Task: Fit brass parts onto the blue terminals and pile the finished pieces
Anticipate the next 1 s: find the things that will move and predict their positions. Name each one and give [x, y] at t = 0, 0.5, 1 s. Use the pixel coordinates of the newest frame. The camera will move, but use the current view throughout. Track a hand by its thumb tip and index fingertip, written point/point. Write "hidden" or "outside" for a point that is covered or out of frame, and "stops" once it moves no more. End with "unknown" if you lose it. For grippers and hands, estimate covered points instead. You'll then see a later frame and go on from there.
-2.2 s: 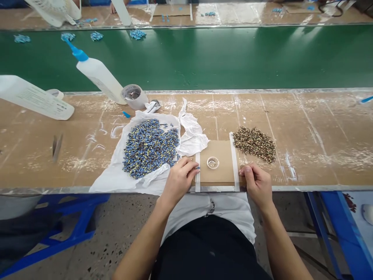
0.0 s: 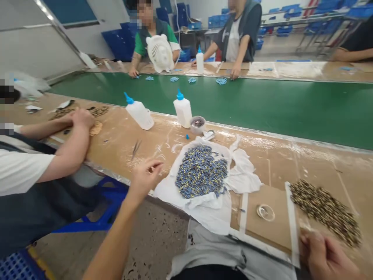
thin wooden toothpick: hidden [315, 230] [318, 223]
left hand: [160, 165]/[161, 164] [245, 207]/[247, 210] [242, 193]/[245, 195]

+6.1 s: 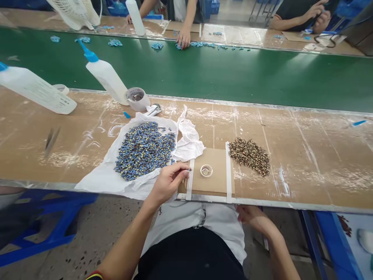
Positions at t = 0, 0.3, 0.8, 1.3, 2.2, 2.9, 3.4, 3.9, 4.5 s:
blue terminal: [189, 170] [194, 175] [194, 174] [200, 180] [201, 180] [199, 181] [196, 182] stops
thin wooden toothpick: hidden hidden [209, 167] [215, 170] [208, 179] [205, 180] [202, 180] [209, 169] [211, 172]
left hand: [188, 172]/[190, 172] [192, 175]/[194, 177] [192, 177]/[195, 177] [198, 181]/[200, 183] [200, 182]/[202, 184] [198, 183]/[201, 184] [196, 184]/[198, 184] [193, 182]/[194, 179] [194, 182]/[194, 181]
right hand: [236, 208]/[239, 219] [240, 188]/[235, 189] [212, 169]/[210, 170] [220, 169]/[217, 170] [216, 178]/[214, 178] [212, 182]/[209, 181] [209, 183]/[206, 183] [212, 171]/[209, 167] [241, 164]/[240, 162]

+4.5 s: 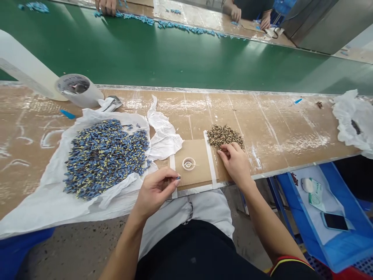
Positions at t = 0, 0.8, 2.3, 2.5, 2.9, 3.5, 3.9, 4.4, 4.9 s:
blue terminal: [178, 178] [183, 179] [191, 188] [191, 187] [191, 188] [188, 189] [186, 191] [190, 186] [189, 187]
small brass part: hidden [210, 165] [194, 187] [194, 186] [193, 185] [191, 187] [188, 188] [193, 184] [191, 186]
left hand: [177, 182]/[178, 180] [181, 184]/[183, 184] [190, 189]/[191, 191] [190, 189]/[191, 191] [190, 189]/[190, 192] [187, 191]/[185, 196] [186, 192]/[183, 198] [188, 189]/[188, 191] [187, 189]/[185, 197]
right hand: [221, 151]/[219, 150] [216, 169]/[210, 168] [196, 189]/[195, 186] [196, 190]/[194, 187] [195, 191]/[194, 190] [190, 193]/[192, 194] [189, 192]/[192, 195] [192, 187]/[193, 187] [194, 187]/[195, 196]

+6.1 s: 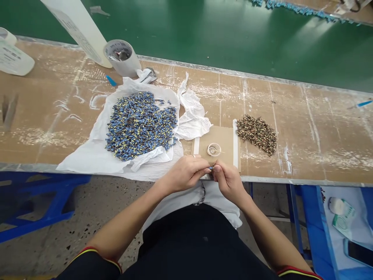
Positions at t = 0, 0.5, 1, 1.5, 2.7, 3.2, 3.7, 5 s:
blue terminal: [212, 168] [209, 168] [217, 176] hidden hidden [299, 101] stops
small brass part: [213, 166] [210, 166] [219, 174] hidden hidden [301, 103] stops
blue terminal: hidden hidden hidden hidden hidden [160, 117] [189, 134] [191, 143]
left hand: [210, 171]/[205, 177] [205, 171]/[199, 179] [214, 178]/[208, 184] [151, 119]/[145, 115] [141, 118]/[142, 125] [164, 123]/[164, 123] [188, 134]/[188, 140] [191, 144]/[190, 148]
right hand: [215, 167]/[217, 179] [210, 170]/[214, 179] [220, 179]/[218, 179] [304, 130]/[300, 137] [286, 102]/[290, 95] [276, 135]/[281, 125] [279, 138]/[279, 131] [285, 139]/[282, 135]

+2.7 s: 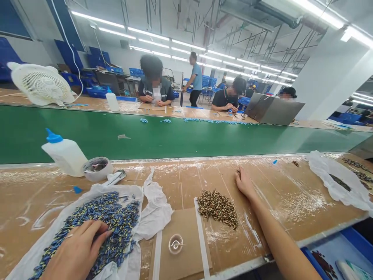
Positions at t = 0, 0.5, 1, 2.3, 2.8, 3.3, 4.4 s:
thin wooden toothpick: [180, 244] [180, 244] [180, 244] [180, 244] [180, 244] [181, 247] [185, 261]
blue terminal: hidden [127, 223] [155, 234] [159, 245] [162, 252] [164, 259] [177, 269]
left hand: [108, 228]/[106, 236] [130, 230]/[131, 228] [153, 236]/[155, 243] [158, 247]/[157, 254] [159, 253]/[162, 256] [163, 259]/[163, 264] [177, 272]/[178, 276]
right hand: [236, 173]/[237, 167] [241, 204]/[241, 193] [244, 207]/[243, 199] [247, 208]/[246, 203] [220, 234]/[214, 230] [189, 252]/[187, 251] [196, 257]/[193, 258]

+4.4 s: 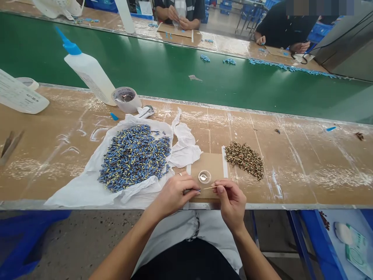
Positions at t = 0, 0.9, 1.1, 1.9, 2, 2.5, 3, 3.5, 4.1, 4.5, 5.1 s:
thin wooden toothpick: [209, 187] [207, 187] [207, 187] [200, 187] [200, 187] [212, 175] [208, 177] stops
blue terminal: [199, 190] [199, 188] [199, 187] [196, 188] [197, 188] [197, 187] [195, 184] [195, 183] [195, 188] [209, 198] [214, 205]
small brass part: hidden hidden hidden hidden hidden hidden hidden hidden [234, 172] [221, 195] [218, 202]
left hand: [200, 192]/[200, 194] [198, 188]/[201, 190] [198, 188]/[201, 191] [195, 189]/[198, 189] [194, 190]/[198, 190] [195, 188]/[197, 188] [193, 185]/[195, 183] [194, 185]/[195, 184] [194, 188]/[196, 187] [207, 201]/[211, 200] [212, 207]/[213, 209]
right hand: [219, 187]/[215, 187] [215, 190]/[213, 188] [215, 189]/[213, 188] [206, 188]/[203, 190] [206, 188]/[203, 189] [220, 177]/[217, 178] [240, 169]/[236, 166] [236, 171]/[233, 173] [238, 177]/[234, 176] [223, 199]/[220, 196] [220, 206]/[219, 205]

